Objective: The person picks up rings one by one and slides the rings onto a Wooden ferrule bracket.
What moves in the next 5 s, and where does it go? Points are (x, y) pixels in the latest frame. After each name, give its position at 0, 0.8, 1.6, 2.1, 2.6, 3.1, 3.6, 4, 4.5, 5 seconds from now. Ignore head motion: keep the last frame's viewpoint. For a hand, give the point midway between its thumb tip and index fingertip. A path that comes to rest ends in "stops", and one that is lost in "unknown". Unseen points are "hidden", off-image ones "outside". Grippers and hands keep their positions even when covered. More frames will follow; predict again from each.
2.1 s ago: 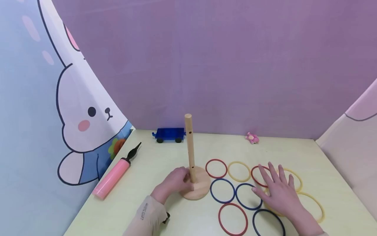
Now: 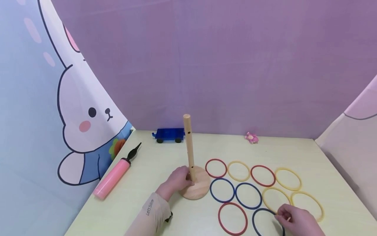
blue plastic ring: (269, 224) (267, 223) (270, 225) (270, 224) (265, 217) (259, 206) (251, 195) (245, 190) (238, 187) (222, 187)
right hand: (275, 217) (278, 226) (282, 226) (280, 222) (276, 213) (270, 201) (263, 189) (257, 183) (249, 179) (233, 178)

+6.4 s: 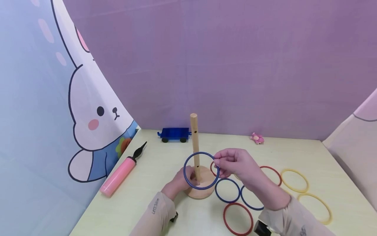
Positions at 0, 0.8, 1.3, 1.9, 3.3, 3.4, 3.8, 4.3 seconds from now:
blue plastic ring: (201, 170) (195, 145) (194, 132) (196, 126) (201, 142) (201, 144) (202, 150) (202, 159)
right hand: (214, 162) (209, 137) (209, 126) (211, 121) (213, 137) (213, 139) (213, 146) (213, 155)

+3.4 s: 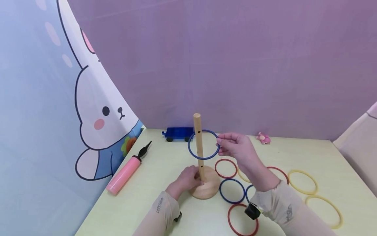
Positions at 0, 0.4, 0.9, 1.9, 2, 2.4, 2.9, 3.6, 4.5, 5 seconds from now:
blue plastic ring: (204, 144) (205, 150) (205, 160) (207, 171) (207, 172) (206, 174) (207, 175) (206, 176) (202, 179) (201, 179)
left hand: (202, 179) (203, 179) (202, 179) (201, 181) (201, 181) (201, 180) (201, 180) (195, 182) stops
right hand: (216, 140) (217, 146) (217, 155) (216, 166) (216, 167) (216, 169) (216, 170) (215, 171) (209, 174) (210, 175)

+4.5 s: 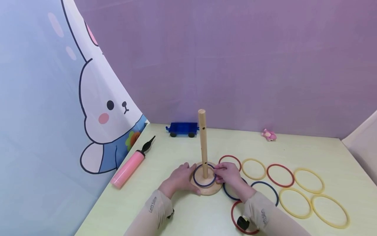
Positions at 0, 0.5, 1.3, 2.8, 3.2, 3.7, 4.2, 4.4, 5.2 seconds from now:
red plastic ring: (246, 217) (246, 217) (246, 217) (246, 217) (247, 217) (247, 218) (248, 221) (246, 221) (236, 211)
right hand: (213, 171) (214, 172) (228, 178) (253, 210) (254, 212) (257, 215) (257, 216) (254, 216) (244, 206)

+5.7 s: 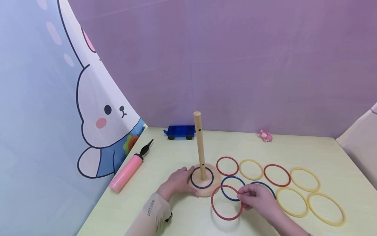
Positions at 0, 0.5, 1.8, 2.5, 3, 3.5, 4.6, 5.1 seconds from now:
red plastic ring: (227, 203) (219, 193) (204, 176) (201, 163) (199, 153) (198, 143) (201, 126) (203, 139)
right hand: (236, 197) (228, 186) (215, 169) (213, 156) (213, 146) (212, 136) (215, 121) (215, 135)

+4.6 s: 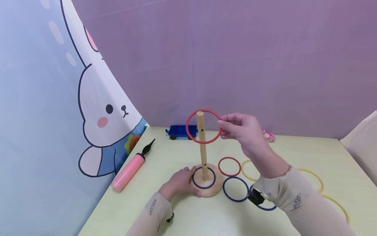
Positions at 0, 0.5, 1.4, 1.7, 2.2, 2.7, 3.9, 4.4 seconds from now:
red plastic ring: (204, 127) (205, 140) (207, 162) (207, 168) (207, 174) (206, 177) stops
right hand: (218, 122) (218, 136) (218, 158) (216, 164) (216, 170) (215, 174) (214, 174) (221, 172)

